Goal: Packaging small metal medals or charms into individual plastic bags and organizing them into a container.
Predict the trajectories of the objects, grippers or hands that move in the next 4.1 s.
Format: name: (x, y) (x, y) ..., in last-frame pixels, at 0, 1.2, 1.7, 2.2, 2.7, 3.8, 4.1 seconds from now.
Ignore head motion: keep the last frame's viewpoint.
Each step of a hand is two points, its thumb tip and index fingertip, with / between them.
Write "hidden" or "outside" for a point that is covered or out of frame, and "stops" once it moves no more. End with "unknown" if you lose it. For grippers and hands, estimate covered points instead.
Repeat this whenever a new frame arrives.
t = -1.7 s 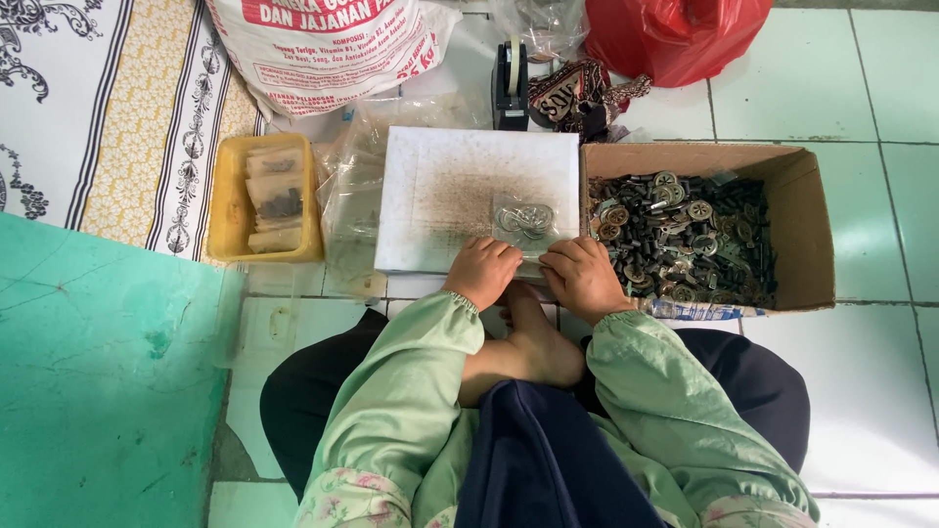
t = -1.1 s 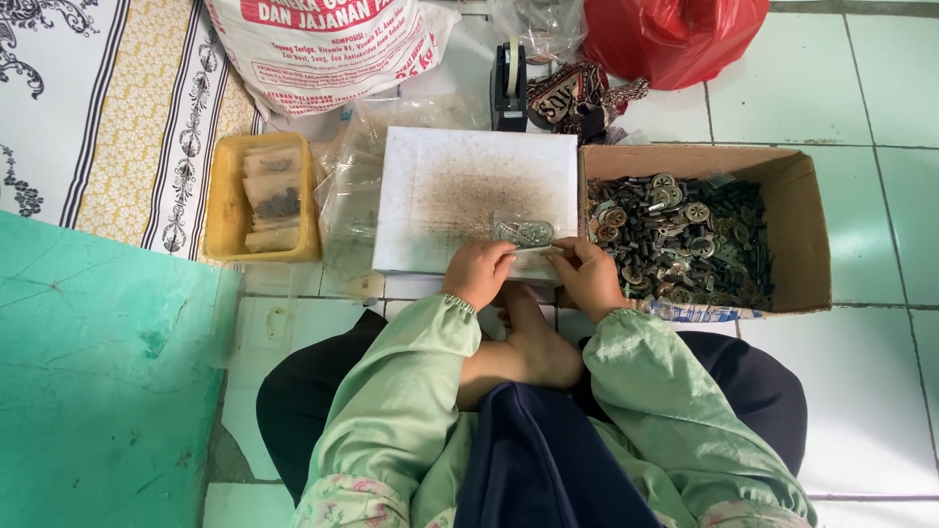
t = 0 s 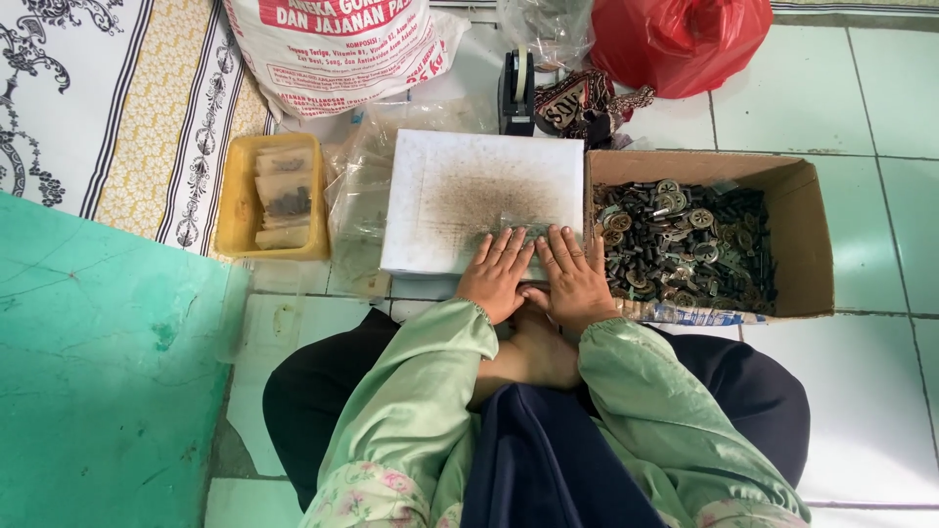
small clear plastic bag of metal medals: (531, 242) (530, 240) (532, 235) (524, 228) (520, 218) (522, 231) (518, 225)
piece of clear tape: hidden hidden hidden hidden (543, 179) (514, 225) (507, 221)
left hand: (523, 289)/(533, 243) (519, 286)/(530, 251) (521, 285)/(531, 246) (523, 254)/(529, 242) (512, 244)/(521, 233) (514, 246)/(525, 235) (517, 253)/(526, 237)
right hand: (525, 293)/(539, 240) (535, 283)/(551, 237) (554, 257)/(564, 226) (556, 130)/(557, 124) (522, 185)/(522, 189) (527, 224)/(532, 221) (516, 213)/(506, 212)

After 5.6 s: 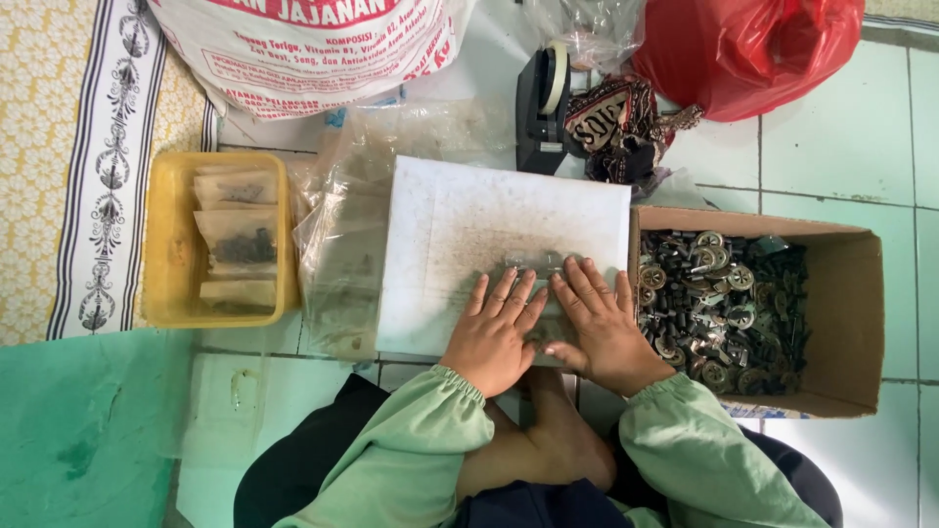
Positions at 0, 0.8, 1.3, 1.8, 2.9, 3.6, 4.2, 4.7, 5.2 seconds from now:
small clear plastic bag of metal medals: (540, 274) (537, 272) (541, 275) (541, 274) (543, 273) (548, 281) (550, 274) (559, 272) (559, 274)
left hand: (535, 343)/(546, 290) (542, 341)/(547, 290) (542, 339)/(549, 291) (542, 339)/(549, 290) (539, 343)/(546, 290) (540, 333)/(552, 293) (540, 303)/(547, 291) (546, 299)/(559, 277) (548, 301)/(558, 278)
right hand: (540, 353)/(554, 278) (554, 138)/(556, 146) (567, 142)/(565, 137) (558, 173)/(573, 157) (603, 203)/(625, 198) (579, 298)/(592, 297) (579, 288)/(593, 289) (581, 286)/(593, 287) (574, 290)/(587, 284)

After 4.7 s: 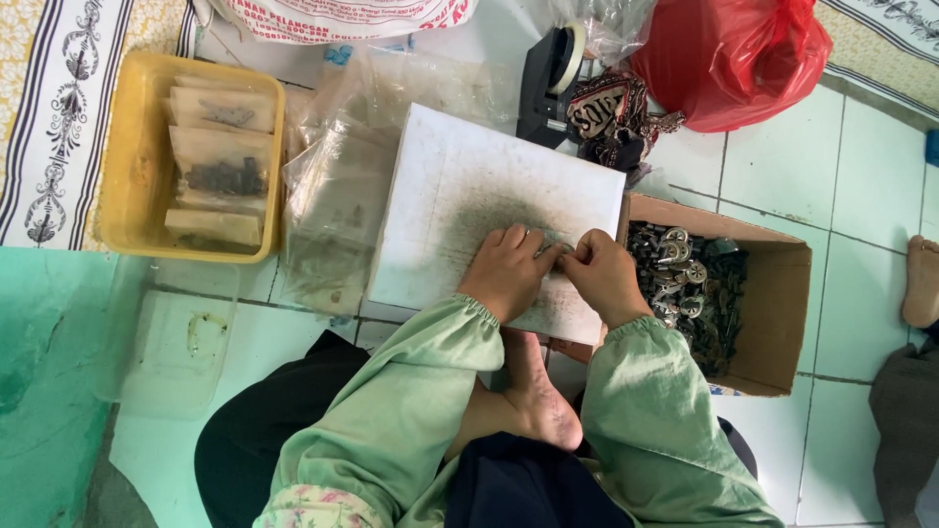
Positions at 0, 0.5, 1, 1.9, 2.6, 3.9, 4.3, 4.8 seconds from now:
small clear plastic bag of metal medals: (552, 245) (552, 246) (558, 252) (551, 252) (554, 260) (213, 200) (215, 185) (224, 176)
left hand: (537, 269)/(552, 250) (540, 271)/(552, 250) (536, 266)/(555, 246) (526, 294)/(548, 255) (544, 278)/(536, 271) (175, 204)/(129, 173) (200, 197)/(167, 165) (240, 214)/(229, 182)
right hand: (569, 261)/(580, 263) (563, 264)/(575, 259) (565, 267)/(578, 272) (534, 288)/(561, 245) (556, 281)/(558, 274) (259, 201)/(264, 166) (255, 186)/(253, 170) (245, 197)/(260, 194)

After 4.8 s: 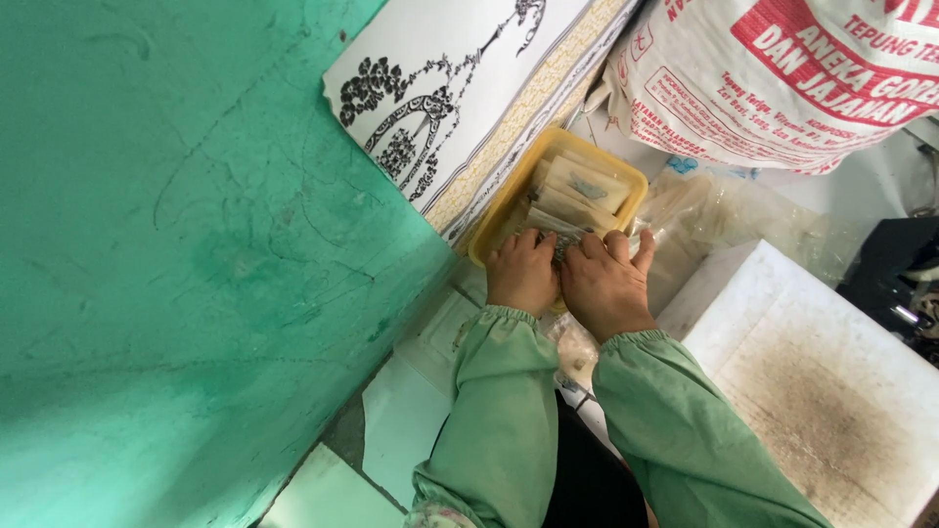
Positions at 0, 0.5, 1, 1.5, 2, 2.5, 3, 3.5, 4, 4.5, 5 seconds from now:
left hand: (548, 269)/(551, 240) (670, 395)/(713, 370) outside outside outside outside outside outside/(930, 526) outside outside outside
right hand: (565, 260)/(577, 263) (654, 417)/(678, 386) outside outside outside outside outside outside outside outside outside

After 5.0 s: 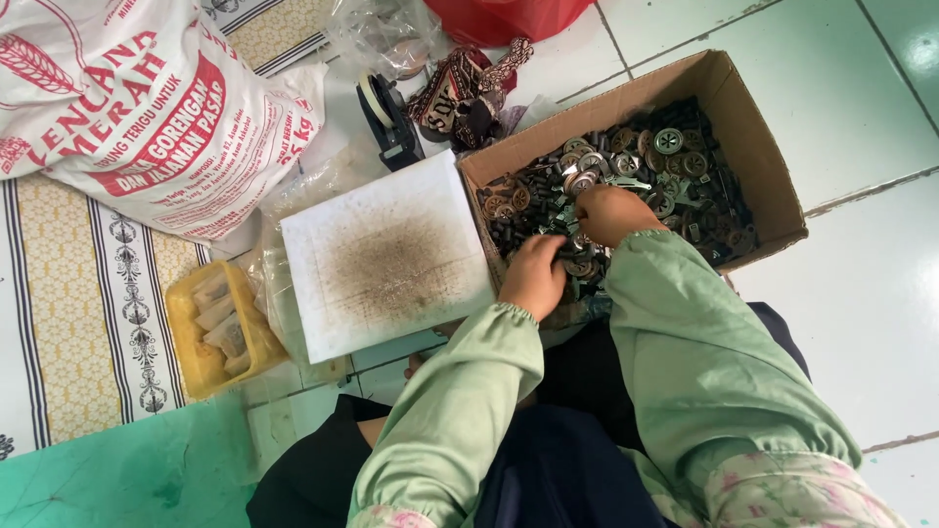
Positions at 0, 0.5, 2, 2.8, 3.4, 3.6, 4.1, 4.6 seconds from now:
small flat metal charm: hidden (554, 206) (422, 257) stops
left hand: (559, 261)/(563, 238) (547, 242)/(547, 237) (417, 267)/(418, 260) (413, 272)/(413, 267) (583, 261)/(581, 261) (608, 249)/(611, 235) (586, 260)/(578, 246) (574, 245)/(579, 235)
right hand: (588, 219)/(581, 220) (564, 210)/(555, 199) (426, 257)/(415, 242) (420, 249)/(405, 244) (626, 202)/(621, 191) (625, 196)/(616, 187) (615, 207)/(617, 199) (591, 247)/(582, 241)

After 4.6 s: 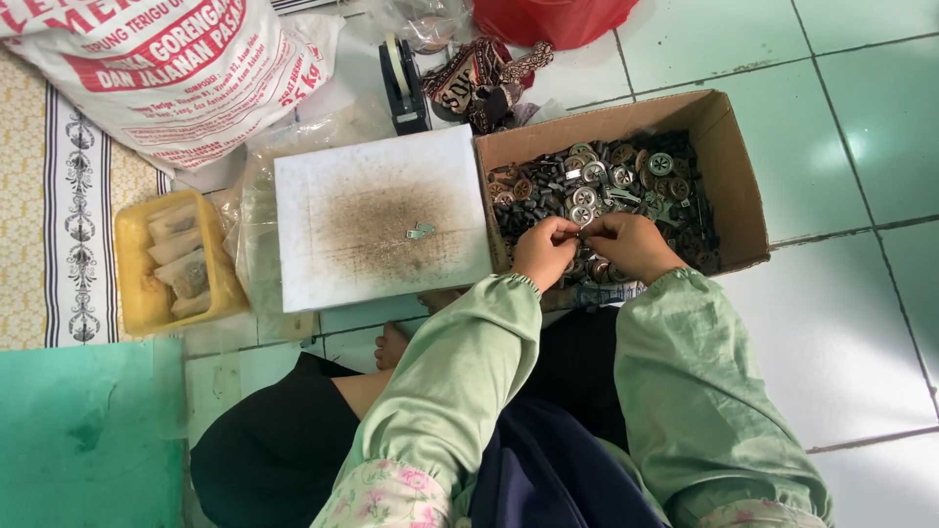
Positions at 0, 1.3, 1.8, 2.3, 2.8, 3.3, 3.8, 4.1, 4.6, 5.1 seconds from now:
small flat metal charm: (578, 233) (430, 234) (423, 241) stops
small flat metal charm: hidden hidden hidden hidden hidden hidden hidden hidden (611, 221) (530, 255)
left hand: (573, 239)/(578, 231) (420, 245)/(419, 241) (417, 251)/(416, 247) (472, 276)/(474, 267) (583, 262)/(584, 259) (567, 258)/(556, 253) (552, 245)/(557, 237) (550, 244)/(553, 239) (574, 239)/(573, 239) (465, 283)/(461, 277)
right hand: (590, 242)/(582, 236) (442, 237)/(434, 228) (438, 241)/(434, 237) (482, 271)/(474, 252) (649, 219)/(638, 211) (628, 231)/(624, 231) (625, 226)/(625, 233) (623, 217)/(621, 229) (614, 233)/(608, 217) (529, 263)/(522, 248)

